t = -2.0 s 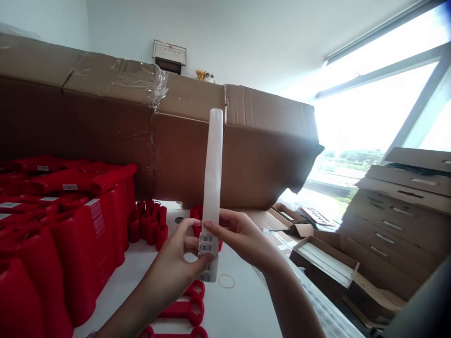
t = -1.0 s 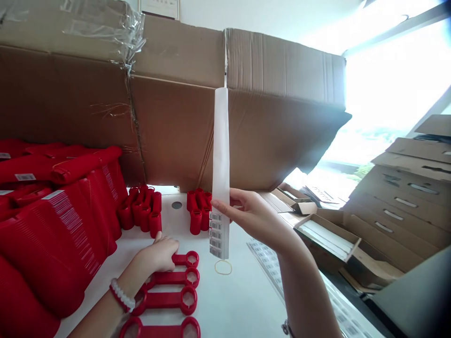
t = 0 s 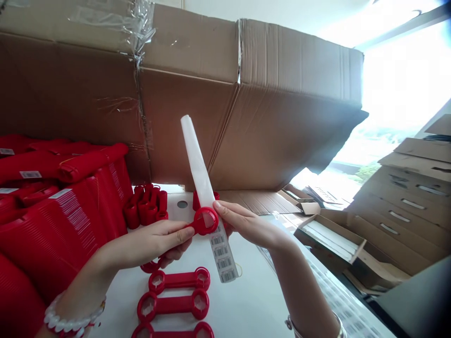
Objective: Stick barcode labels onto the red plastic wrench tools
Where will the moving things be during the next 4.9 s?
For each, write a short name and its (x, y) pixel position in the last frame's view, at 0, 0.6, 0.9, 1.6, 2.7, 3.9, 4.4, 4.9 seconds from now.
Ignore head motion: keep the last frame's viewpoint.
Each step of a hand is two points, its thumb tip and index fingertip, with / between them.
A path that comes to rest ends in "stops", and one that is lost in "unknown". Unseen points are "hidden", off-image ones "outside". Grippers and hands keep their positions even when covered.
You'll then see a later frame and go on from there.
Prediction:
white barcode label strip: (207, 199) (196, 217) (199, 215) (232, 166) (228, 183) stops
stack of red plastic wrenches: (180, 239) (176, 240) (179, 231) (198, 191) (205, 194) (206, 201) stops
left hand: (199, 227)/(180, 248) (193, 223)/(177, 251) (184, 213)/(179, 236) (214, 220)/(210, 221) (200, 202)/(195, 213) (189, 197)/(186, 207) stops
right hand: (210, 199)/(197, 217) (187, 218)/(199, 232) (191, 210)/(198, 227) (214, 186)/(226, 210) (218, 181)/(232, 206) (219, 186)/(224, 211) stops

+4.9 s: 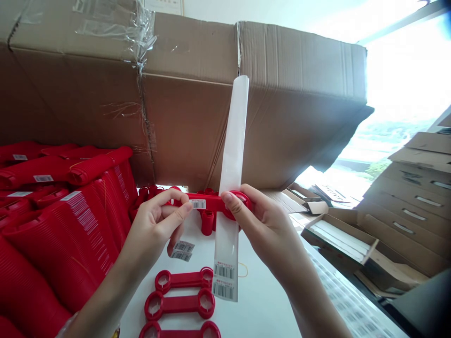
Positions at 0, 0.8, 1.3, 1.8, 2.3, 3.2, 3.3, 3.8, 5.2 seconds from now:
stack of red plastic wrenches: (208, 202) (208, 199) (202, 201) (197, 202) (199, 210) (206, 207) (205, 209) (206, 210) (205, 203)
left hand: (194, 199)/(191, 211) (157, 191)/(150, 175) (190, 196)/(141, 165) (178, 187)/(148, 168) (167, 185)/(169, 206) (176, 190)/(159, 187) (189, 202)/(173, 198) (197, 204)/(180, 196) (194, 195)/(152, 176)
right hand: (221, 189)/(228, 213) (225, 185)/(231, 209) (222, 189)/(227, 215) (220, 184)/(221, 210) (227, 214)/(217, 210) (241, 203)/(248, 219) (240, 204)/(246, 221) (240, 209)/(240, 223) (237, 208)/(240, 223)

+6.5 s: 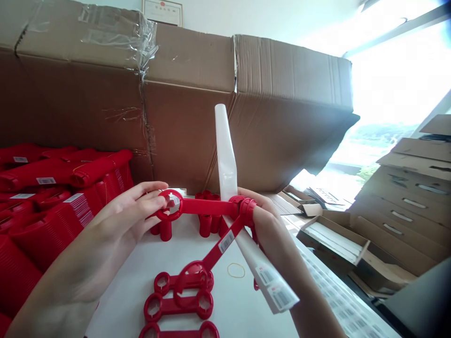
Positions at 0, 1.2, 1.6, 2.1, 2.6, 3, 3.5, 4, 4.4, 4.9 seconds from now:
white barcode label strip: (229, 195) (219, 201) (219, 202) (218, 203) (224, 198) (227, 193) (230, 192) (243, 172) (247, 159) (240, 155)
stack of red plastic wrenches: (204, 208) (201, 225) (200, 225) (198, 224) (201, 213) (203, 208) (209, 220) (219, 210) stops
left hand: (169, 190)/(170, 186) (184, 218)/(175, 215) (186, 214)/(176, 212) (188, 207)/(170, 197) unknown
right hand: (231, 209)/(231, 212) (229, 217)/(221, 231) (226, 218)/(218, 230) (226, 220)/(223, 233) (228, 218)/(228, 230) (232, 206)/(234, 213) (233, 205)/(235, 210) (248, 206)/(256, 216) (254, 216)/(258, 221) (252, 220)/(254, 221)

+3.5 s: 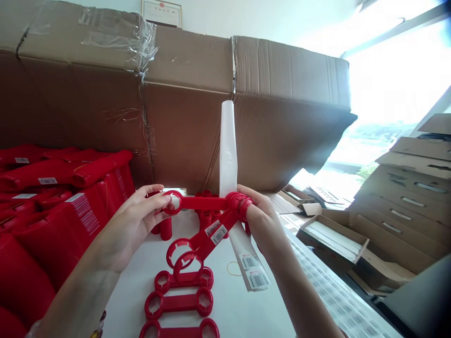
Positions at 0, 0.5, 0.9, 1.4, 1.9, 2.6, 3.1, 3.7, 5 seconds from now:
white barcode label strip: (228, 191) (241, 171) (244, 158) (238, 155) (231, 191) (227, 199) (223, 200) (226, 194) (227, 191)
stack of red plastic wrenches: (208, 218) (217, 209) (219, 207) (216, 206) (213, 221) (210, 234) (207, 236) (204, 225) (208, 231)
left hand: (171, 193)/(166, 188) (232, 252)/(230, 260) (221, 248)/(227, 261) (221, 256)/(226, 269) (199, 212)/(191, 229) (199, 209)/(194, 221) (198, 208)/(190, 223) (192, 199)/(144, 182) (165, 191)/(129, 177)
right hand: (231, 203)/(233, 208) (246, 204)/(253, 213) (251, 214)/(255, 218) (249, 217)/(250, 218) (242, 206)/(245, 216) (237, 212)/(232, 222) (234, 215)/(233, 227) (235, 209)/(235, 218) (233, 207)/(236, 218)

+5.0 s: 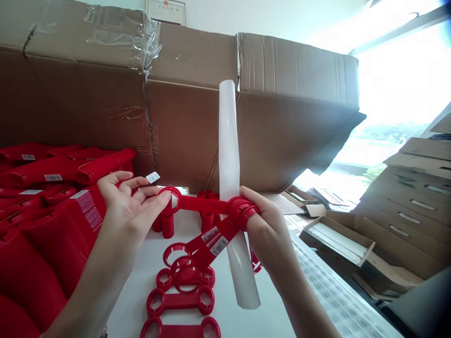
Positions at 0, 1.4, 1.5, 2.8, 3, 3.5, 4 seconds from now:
white barcode label strip: (230, 191) (222, 195) (222, 197) (224, 191) (223, 193) (240, 174) (241, 215)
stack of red plastic wrenches: (210, 230) (207, 245) (206, 245) (209, 238) (213, 239) (217, 220) (242, 201)
left hand: (168, 189)/(132, 175) (191, 207)/(185, 212) (191, 206)/(185, 212) (169, 190)/(161, 192) (172, 192)/(162, 193) (232, 258)/(225, 265) (211, 238)/(206, 252)
right hand: (236, 206)/(239, 217) (231, 212)/(230, 225) (230, 213)/(231, 227) (231, 207)/(232, 215) (230, 205)/(228, 215) (245, 206)/(253, 212) (273, 200)/(258, 192)

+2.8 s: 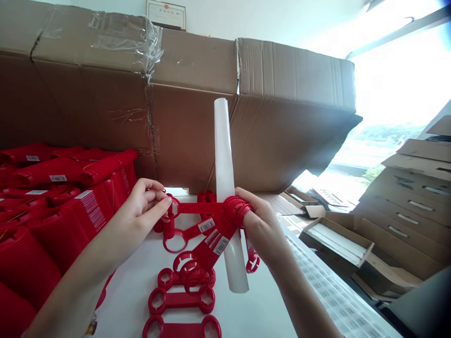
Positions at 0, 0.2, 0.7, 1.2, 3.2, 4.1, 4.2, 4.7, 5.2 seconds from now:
white barcode label strip: (225, 192) (225, 194) (241, 175) (242, 215) hidden hidden hidden hidden hidden
stack of red plastic wrenches: (211, 237) (215, 238) (219, 220) (242, 202) hidden (266, 228) (260, 231) outside outside
left hand: (173, 190)/(164, 192) (175, 193)/(165, 193) (234, 256)/(227, 263) (213, 238)/(208, 251) (355, 270)/(344, 262) unknown
right hand: (232, 207)/(233, 215) (231, 205)/(230, 215) (245, 206)/(253, 212) (273, 200)/(258, 193) unknown

